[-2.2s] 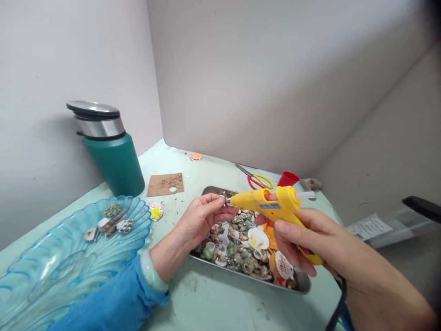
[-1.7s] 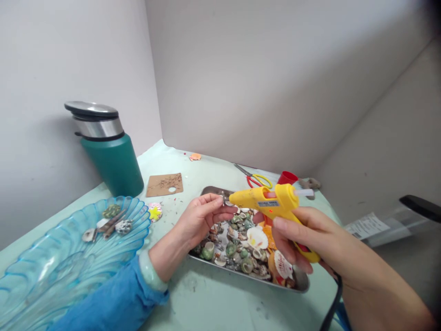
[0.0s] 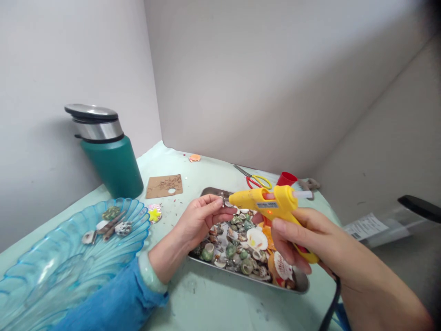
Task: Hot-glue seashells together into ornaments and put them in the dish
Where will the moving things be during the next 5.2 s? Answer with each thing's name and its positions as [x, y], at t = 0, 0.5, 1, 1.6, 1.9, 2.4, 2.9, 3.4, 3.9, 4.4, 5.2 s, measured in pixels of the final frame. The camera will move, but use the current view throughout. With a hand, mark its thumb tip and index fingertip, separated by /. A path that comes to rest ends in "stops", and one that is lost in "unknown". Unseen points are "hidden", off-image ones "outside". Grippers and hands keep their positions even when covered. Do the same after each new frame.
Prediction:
yellow hot glue gun: [276, 205] [276, 207] [277, 206] [277, 204] [282, 199] [250, 236] [249, 244] stops
small white seashell ornament: [227, 201] [227, 201] [227, 202] [227, 202] [226, 200] [227, 200] [235, 211] [241, 214] [240, 216] stops
left hand: [226, 201]/[224, 203] [227, 201]/[223, 204] [227, 201]/[224, 203] [226, 201]/[225, 204] [225, 199]/[221, 201] [224, 199]/[221, 202] [233, 207]/[231, 211] [235, 210]/[233, 214] [241, 212]/[234, 217] [240, 215]/[235, 220] [237, 217]/[235, 222]
right hand: [270, 224]/[292, 259] [269, 226]/[294, 262] [270, 225]/[293, 260] [270, 221]/[289, 256] [270, 212]/[284, 236] [250, 241]/[260, 236] [240, 220]/[238, 212] [244, 220]/[244, 216] [245, 224]/[243, 219] [244, 223]/[243, 219] [240, 222]/[243, 221]

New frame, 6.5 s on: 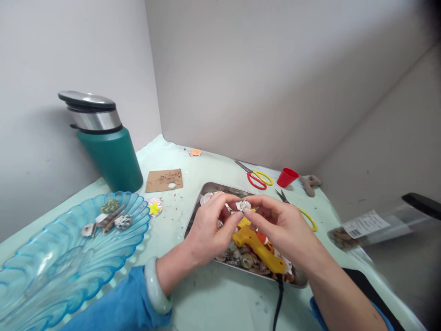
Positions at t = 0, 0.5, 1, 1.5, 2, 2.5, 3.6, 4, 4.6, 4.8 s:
left hand: [239, 214]/[242, 204] [246, 221]/[249, 204] [244, 219]/[247, 203] [242, 217]/[249, 201] [242, 217]/[251, 202] [241, 216]/[251, 202] [244, 213]/[238, 209] [243, 212]/[238, 211] [243, 209]/[238, 205] [242, 209]/[236, 206]
right hand: [248, 211]/[240, 205] [249, 214]/[241, 208] [249, 213]/[246, 211] [249, 214]/[245, 213] [250, 215]/[245, 213] [249, 215]/[244, 214] [246, 204]/[245, 224] [245, 207]/[246, 230] [247, 208]/[249, 224] [243, 210]/[247, 224]

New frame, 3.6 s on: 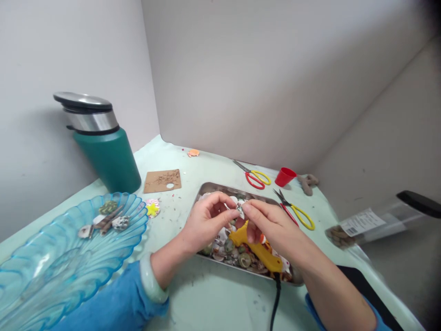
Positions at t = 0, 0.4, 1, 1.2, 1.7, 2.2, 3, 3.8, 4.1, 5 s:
left hand: [241, 212]/[235, 208] [240, 212]/[234, 211] [240, 209]/[235, 205] [239, 208]/[233, 205] [237, 207]/[231, 208] [239, 214]/[231, 211] [244, 219]/[235, 214] [249, 225]/[240, 221] [241, 215]/[233, 209] [236, 211]/[231, 208]
right hand: [243, 204]/[242, 223] [242, 207]/[243, 229] [244, 207]/[246, 224] [240, 209]/[244, 223] [241, 210]/[242, 215] [340, 250]/[338, 254] [364, 316]/[388, 299] [251, 236]/[253, 214] [242, 214]/[240, 206] [242, 210]/[238, 204]

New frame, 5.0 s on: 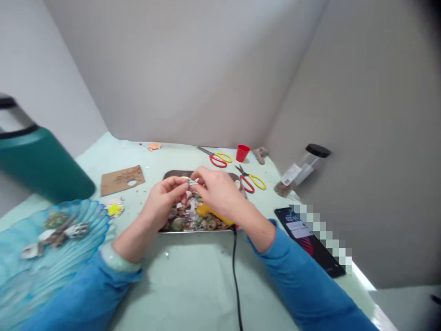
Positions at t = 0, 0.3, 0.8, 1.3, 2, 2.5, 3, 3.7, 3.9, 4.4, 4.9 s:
small white seashell ornament: [192, 183] [190, 183] [190, 182] [187, 176] [184, 177] [183, 178] [185, 179] [189, 180] [190, 180] [186, 181] [185, 180]
left hand: [191, 186]/[189, 185] [188, 183]/[187, 184] [189, 183]/[188, 183] [187, 179]/[187, 179] [187, 180]/[184, 176] [184, 180]/[184, 176] [186, 180]/[185, 177] [193, 185]/[188, 183] [194, 188]/[187, 184] [186, 181]/[182, 182] [184, 180]/[181, 182]
right hand: [197, 184]/[193, 181] [195, 185]/[191, 181] [195, 185]/[189, 182] [191, 181]/[188, 179] [192, 180]/[188, 183] [189, 185]/[187, 184] [192, 184]/[191, 186] [191, 178]/[193, 184] [191, 179]/[192, 185] [183, 191]/[188, 183] [187, 186]/[186, 182]

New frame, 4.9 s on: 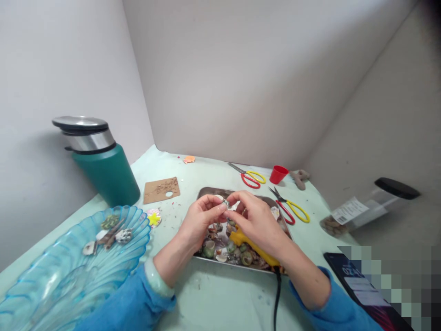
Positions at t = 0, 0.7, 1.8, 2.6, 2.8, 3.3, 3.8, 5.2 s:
left hand: [227, 206]/[222, 205] [229, 205]/[223, 205] [228, 204]/[226, 203] [229, 207]/[224, 202] [230, 209]/[226, 201] [235, 211]/[228, 203] [234, 209]/[231, 200] [229, 206]/[226, 203]
right hand: [228, 211]/[228, 206] [231, 210]/[229, 206] [234, 208]/[228, 204] [233, 205]/[230, 209] [235, 208]/[230, 209] [235, 206]/[232, 210] [236, 209]/[233, 214] [235, 206]/[232, 209]

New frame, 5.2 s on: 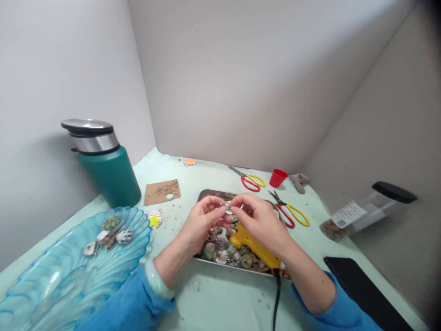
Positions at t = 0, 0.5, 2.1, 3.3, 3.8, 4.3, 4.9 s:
yellow hot glue gun: [248, 241] [248, 241] hidden [254, 201] stops
small white seashell ornament: [229, 208] [230, 208] [209, 198] [213, 194] stops
left hand: [230, 207]/[226, 205] [234, 210]/[231, 204] [212, 199]/[207, 197] [216, 196]/[213, 194] stops

